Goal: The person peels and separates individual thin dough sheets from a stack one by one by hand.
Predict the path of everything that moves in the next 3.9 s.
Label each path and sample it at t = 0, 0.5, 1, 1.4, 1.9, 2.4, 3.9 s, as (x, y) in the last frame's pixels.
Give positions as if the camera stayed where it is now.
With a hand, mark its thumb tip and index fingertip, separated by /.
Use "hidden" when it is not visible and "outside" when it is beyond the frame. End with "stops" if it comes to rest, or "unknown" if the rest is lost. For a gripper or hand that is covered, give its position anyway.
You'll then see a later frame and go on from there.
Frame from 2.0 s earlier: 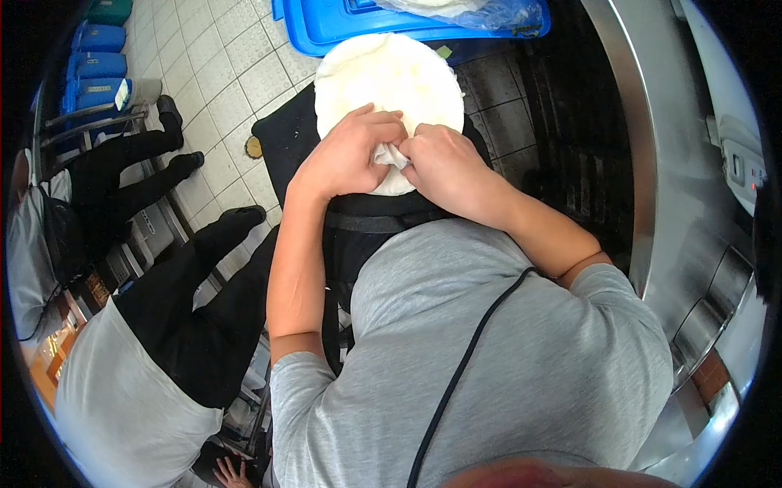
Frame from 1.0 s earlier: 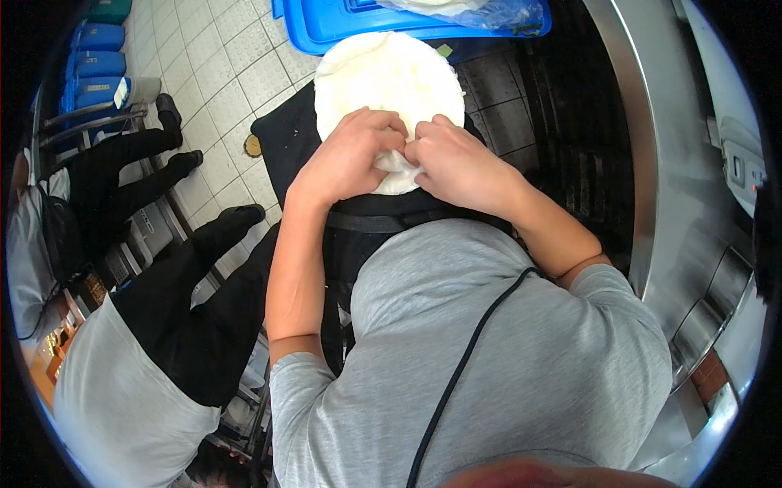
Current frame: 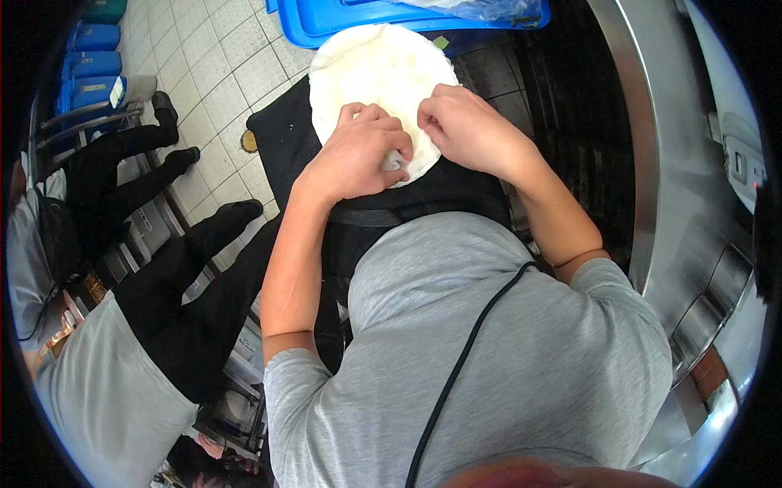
thin round dough sheet: (391, 132) (392, 131) (373, 128) (371, 124) (368, 124) (360, 122) (355, 156)
left hand: (398, 174)/(402, 160) (394, 167)/(390, 162) (329, 111)/(331, 93) (330, 107)/(327, 98) (326, 113)/(325, 103) (317, 111)/(314, 95) (331, 142)/(329, 119)
right hand: (430, 125)/(428, 122) (425, 146)/(430, 125) (407, 120)/(425, 115) (402, 113)/(422, 109) (399, 111)/(420, 107) (388, 104)/(402, 96) (357, 143)/(348, 138)

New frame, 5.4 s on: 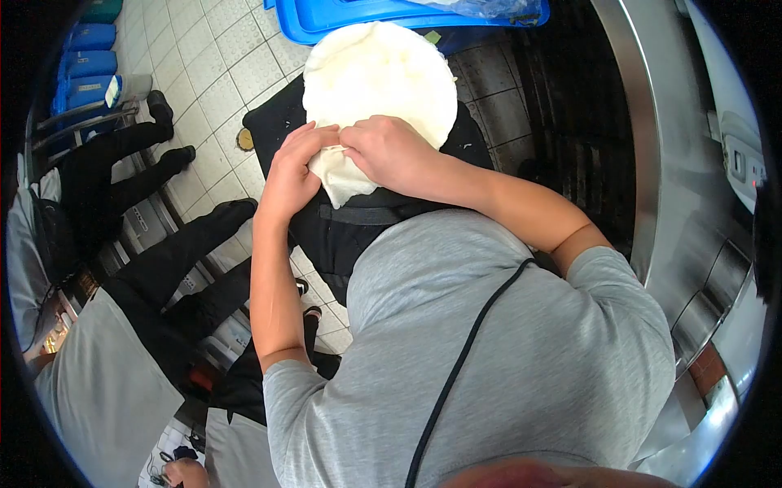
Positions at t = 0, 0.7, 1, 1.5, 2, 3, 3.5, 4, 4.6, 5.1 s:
thin round dough sheet: (343, 168) (340, 162) (343, 152) (353, 154) (340, 150) (326, 146) (317, 140) (311, 138) (309, 132) (306, 127)
left hand: (323, 160)/(339, 139) (291, 172)/(317, 134) (369, 172)/(380, 151) (360, 168)/(367, 162) (344, 173)/(357, 157) (336, 154)/(320, 143) (330, 158)/(311, 159) (297, 140)/(299, 133) (306, 133)/(292, 137) (311, 124)/(302, 111)
right hand: (349, 152)/(353, 148) (409, 140)/(406, 131) (414, 159)/(403, 139) (414, 163)/(405, 140) (407, 159)/(398, 135) (402, 159)/(397, 133) stops

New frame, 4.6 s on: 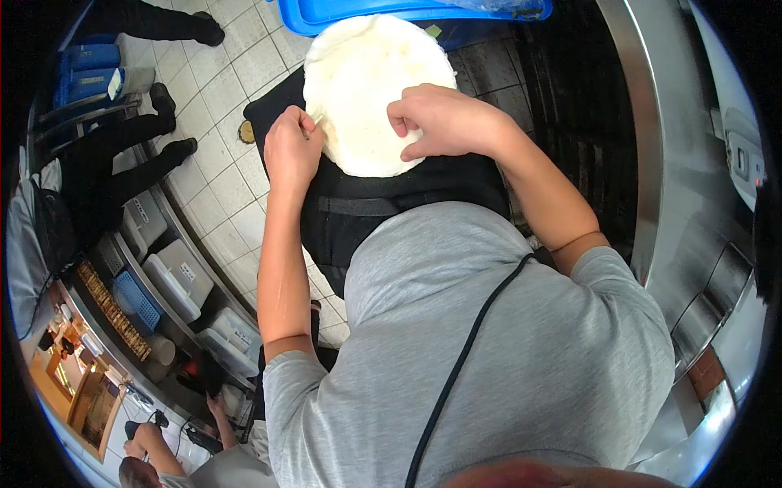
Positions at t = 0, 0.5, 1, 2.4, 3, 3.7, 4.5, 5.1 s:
thin round dough sheet: (320, 127) (317, 122) (306, 124) (275, 123) (338, 111) (344, 129) (311, 110) (356, 55)
left hand: (317, 128)/(302, 132) (322, 119)/(313, 105) (307, 117)/(298, 116) (279, 88)/(270, 101) (329, 104)/(312, 87) (318, 102)/(326, 94) (245, 100)/(263, 94) (446, 177)/(434, 124)

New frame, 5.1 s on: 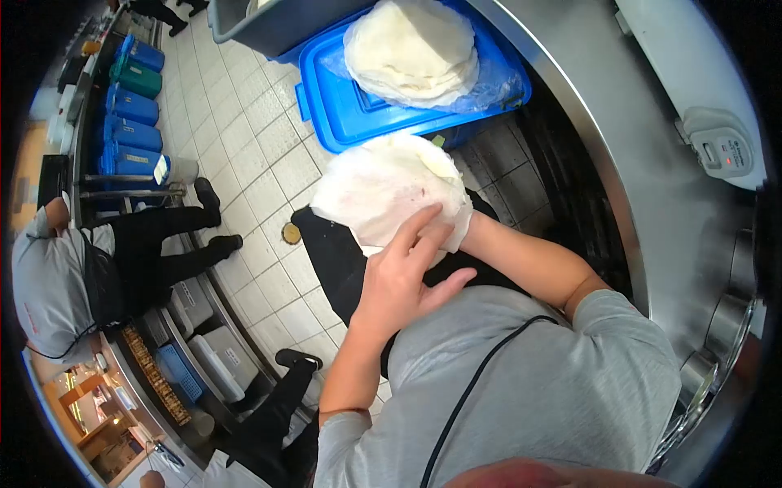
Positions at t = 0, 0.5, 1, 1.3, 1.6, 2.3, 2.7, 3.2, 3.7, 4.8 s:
thin round dough sheet: (389, 198) (411, 31) (418, 100) stops
stack of round dough sheets: (401, 193) (401, 193) (401, 193) (401, 193) (401, 193) (401, 193) (401, 193) (410, 204) (412, 204) (404, 206)
left hand: (461, 266)/(447, 229) (435, 252)/(421, 219) (417, 236)/(389, 217) (449, 245)/(426, 220) (457, 234)/(441, 216) (448, 229)/(438, 218) (429, 212)/(419, 200) (378, 160)/(374, 147) (393, 172)/(392, 164) (341, 195)/(343, 197)
right hand: (377, 221)/(357, 195) (421, 18)/(418, 7) (453, 120)/(454, 121) (452, 151)/(448, 162) (455, 163)/(453, 154) (451, 163)/(452, 157) (446, 162)/(444, 152) (435, 162)/(436, 144) (433, 163)/(430, 140) (412, 150)/(418, 135)

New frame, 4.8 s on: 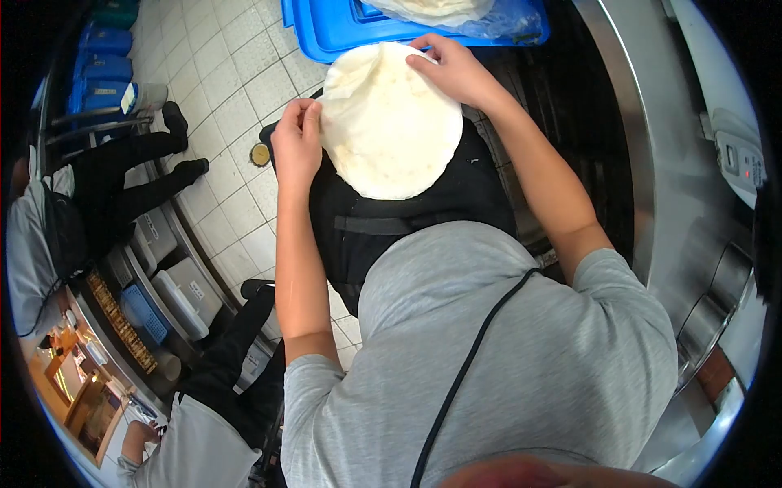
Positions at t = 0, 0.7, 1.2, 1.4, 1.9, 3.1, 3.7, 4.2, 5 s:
thin round dough sheet: (390, 120) (399, 99) (398, 100) (396, 100) (396, 97) (397, 106) (391, 108) stops
stack of round dough sheets: (390, 121) (400, 97) (393, 94) stops
left hand: (316, 105)/(317, 108) (387, 96)/(383, 93) (339, 124)/(331, 110) (332, 118)/(328, 112) (330, 102)/(326, 99) (353, 119)/(340, 120) (351, 135)/(335, 141) (363, 135)/(348, 145) (371, 136)/(358, 148)
right hand: (407, 62)/(415, 48) (465, 89)/(464, 82) (451, 73)/(440, 53) (448, 66)/(444, 59) (457, 66)/(456, 61) (445, 96)/(444, 90) (453, 92)/(455, 87) (450, 96)/(453, 87) (446, 90)/(447, 87)

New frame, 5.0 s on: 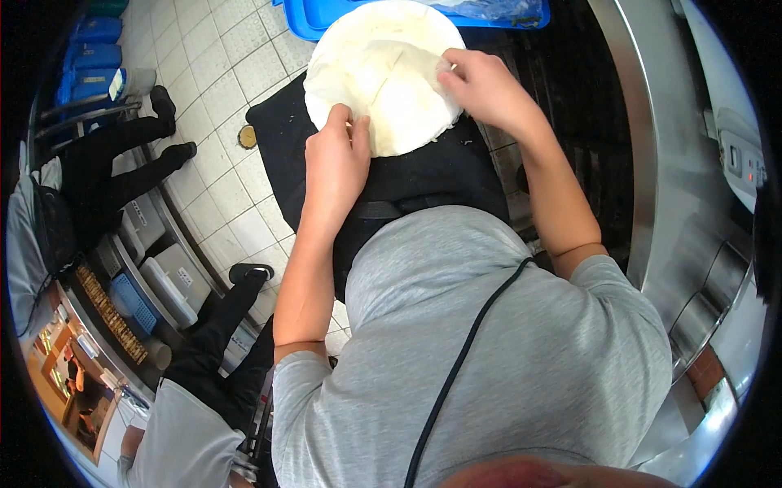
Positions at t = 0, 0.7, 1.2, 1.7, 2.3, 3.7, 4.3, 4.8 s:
thin round dough sheet: (384, 85) (385, 87) (379, 90) (382, 87) (401, 114) (431, 142) (435, 145) (413, 141)
left hand: (364, 119)/(351, 132) (364, 113)/(368, 127) (332, 67)/(323, 71) (368, 81)/(354, 67) (383, 114)/(383, 100) (430, 183)/(436, 169) (426, 156)/(417, 144) (413, 163)/(380, 128)
right hand: (444, 74)/(446, 72) (429, 75)/(430, 79) (388, 64)/(394, 60) (391, 72)/(385, 47) (415, 95)/(400, 81) (475, 155)/(455, 153) (468, 145)/(430, 119) (447, 127)/(419, 102)

